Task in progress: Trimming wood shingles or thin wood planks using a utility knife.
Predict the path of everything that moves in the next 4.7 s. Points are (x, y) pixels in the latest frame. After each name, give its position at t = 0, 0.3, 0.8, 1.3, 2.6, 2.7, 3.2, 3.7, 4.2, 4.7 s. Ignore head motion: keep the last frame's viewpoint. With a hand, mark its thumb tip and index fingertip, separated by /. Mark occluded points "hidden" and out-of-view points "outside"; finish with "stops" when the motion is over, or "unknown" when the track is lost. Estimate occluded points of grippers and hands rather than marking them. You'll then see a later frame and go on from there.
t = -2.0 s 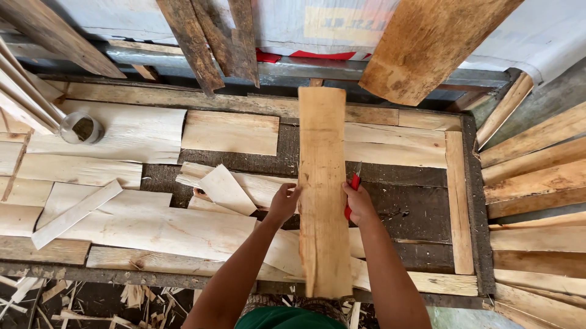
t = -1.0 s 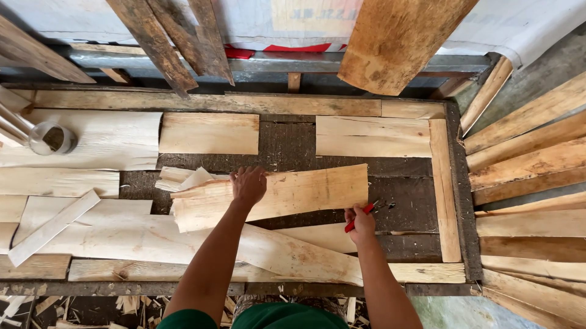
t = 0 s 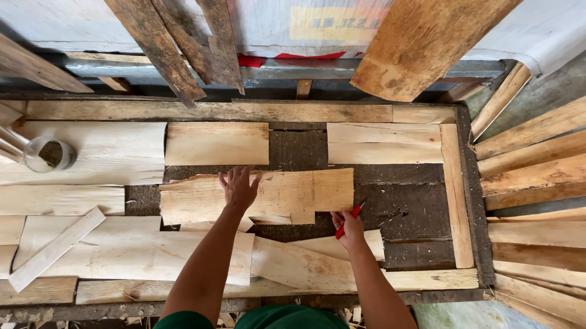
long tan wood veneer strip: (257, 195) (255, 195) (242, 197) stops
red utility knife: (351, 219) (349, 220) (348, 202) (341, 186) (336, 194) (336, 198) (343, 217) (340, 186) (340, 184) (340, 216)
left hand: (260, 177)/(251, 167) (288, 190)/(283, 173) (322, 208)/(324, 187) (319, 208)/(323, 186) stops
right hand: (346, 209)/(345, 206) (343, 210)/(340, 212) (347, 205)/(347, 203) (340, 191)/(345, 179) (337, 205)/(342, 187) (337, 211)/(342, 193) (344, 228)/(345, 216) (338, 193)/(343, 181) (338, 190)/(343, 178) (341, 231)/(345, 215)

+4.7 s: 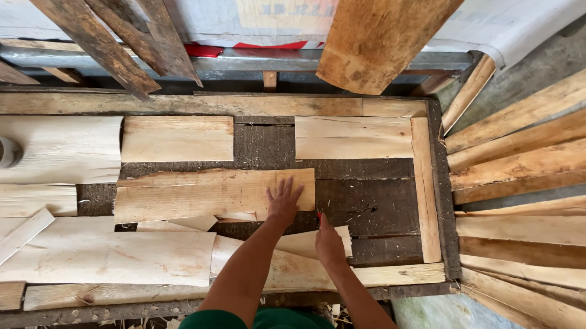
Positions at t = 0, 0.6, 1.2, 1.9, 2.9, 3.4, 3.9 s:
long tan wood veneer strip: (216, 194) (220, 192) (233, 193) (240, 189) (256, 179) (230, 207) (214, 215)
red utility knife: (320, 216) (332, 215) (338, 198) (345, 207) (355, 214) (338, 210) (329, 217)
left hand: (296, 207)/(302, 184) (291, 216)/(295, 200) (268, 216)/(269, 199) (264, 215)/(270, 198) (279, 222)/(278, 198) (261, 211)/(250, 188) (242, 201)/(228, 187)
right hand: (320, 231)/(325, 214) (324, 219)/(331, 223) (326, 197)/(331, 201) (337, 204)/(338, 205) (348, 207)/(348, 208) (329, 208)/(330, 208) (320, 216)/(320, 217)

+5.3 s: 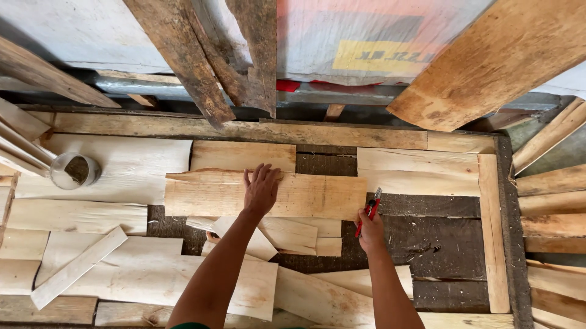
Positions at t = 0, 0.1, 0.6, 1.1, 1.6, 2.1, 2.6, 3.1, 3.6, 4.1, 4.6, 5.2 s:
long tan wood veneer strip: (266, 195) (267, 189) (260, 181) stops
red utility knife: (370, 210) (369, 205) (364, 193) (374, 192) (374, 196) (372, 197) (373, 198) (321, 185) (300, 177) stops
left hand: (276, 183)/(278, 170) (290, 191)/(280, 169) (283, 210)/(287, 161) (286, 208)/(292, 161) (288, 208)/(294, 162) (289, 208)/(294, 161) (289, 208)/(294, 161) (288, 181)/(288, 160) stops
right hand: (360, 209)/(362, 210) (359, 204)/(361, 205) (355, 193)/(355, 192) (365, 193)/(367, 190) (365, 195)/(365, 194) (364, 197)/(366, 195) (364, 198)/(365, 197) (320, 192)/(329, 176) (298, 186)/(307, 168) (296, 185)/(305, 165) (295, 189)/(305, 164) (296, 190)/(305, 166)

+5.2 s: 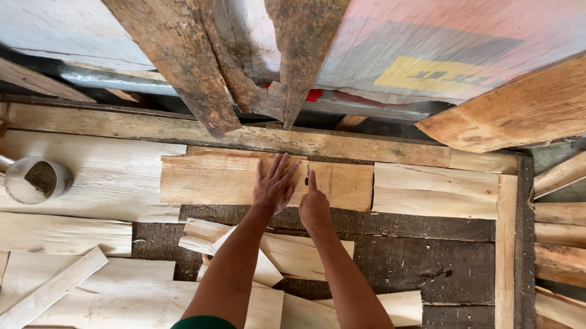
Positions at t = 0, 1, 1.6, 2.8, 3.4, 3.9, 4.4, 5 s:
red utility knife: (308, 182) (308, 197) (307, 204) (316, 194) (310, 181) (309, 181) (309, 180) (308, 191)
right hand: (305, 196)/(316, 171) (306, 211)/(317, 186) (305, 218)/(316, 192) (315, 207)/(326, 185) (310, 192)/(320, 170) (307, 192)/(318, 170) (306, 191)/(318, 168) (306, 203)/(316, 178)

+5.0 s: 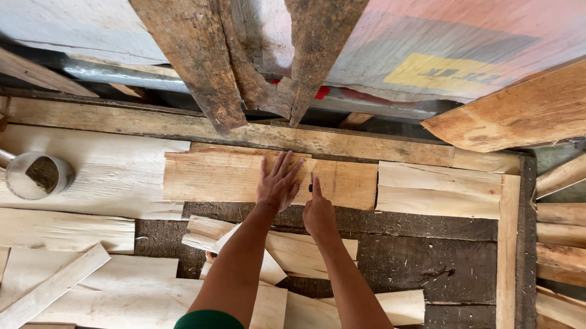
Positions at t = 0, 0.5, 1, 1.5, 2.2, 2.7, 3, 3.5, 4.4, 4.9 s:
red utility knife: (311, 188) (311, 195) (311, 203) (314, 219) (315, 178) (313, 176) (311, 180) (310, 214) (323, 234) (326, 232)
right hand: (309, 200)/(320, 176) (308, 206)/(319, 183) (309, 215)/(319, 190) (309, 232)/(319, 206) (312, 187)/(322, 165) (310, 186)/(320, 163) (307, 192)/(318, 168) (305, 229)/(315, 203) (313, 244)/(322, 222) (313, 243)/(325, 222)

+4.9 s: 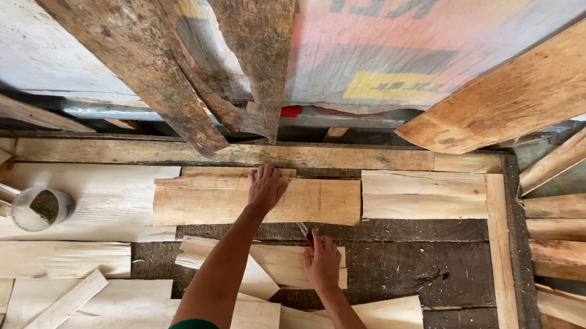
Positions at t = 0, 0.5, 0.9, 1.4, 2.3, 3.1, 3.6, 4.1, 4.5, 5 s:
long tan wood veneer strip: (257, 201) (254, 206) (253, 209) (249, 209) (249, 211) (247, 213) (242, 207) (242, 221) (239, 216) (237, 214)
red utility knife: (309, 238) (317, 252) (317, 252) (317, 252) (317, 252) (315, 252) (318, 256) (316, 254) (295, 227) (278, 212)
left hand: (287, 184)/(279, 175) (283, 178)/(275, 183) (281, 184)/(269, 185) (278, 200)/(276, 181) (277, 202)/(274, 183) (269, 240)/(273, 206) (266, 224)/(270, 211) (279, 198)/(280, 190) (274, 191)/(264, 193) (273, 191)/(265, 190)
right hand: (304, 251)/(315, 230) (318, 236)/(333, 228) (336, 212)/(340, 209) (330, 215)/(338, 220) (341, 216)/(347, 212) (312, 248)/(320, 242) (315, 252)/(320, 238) (310, 251)/(319, 235) (297, 232)/(301, 211) (284, 218)/(289, 200)

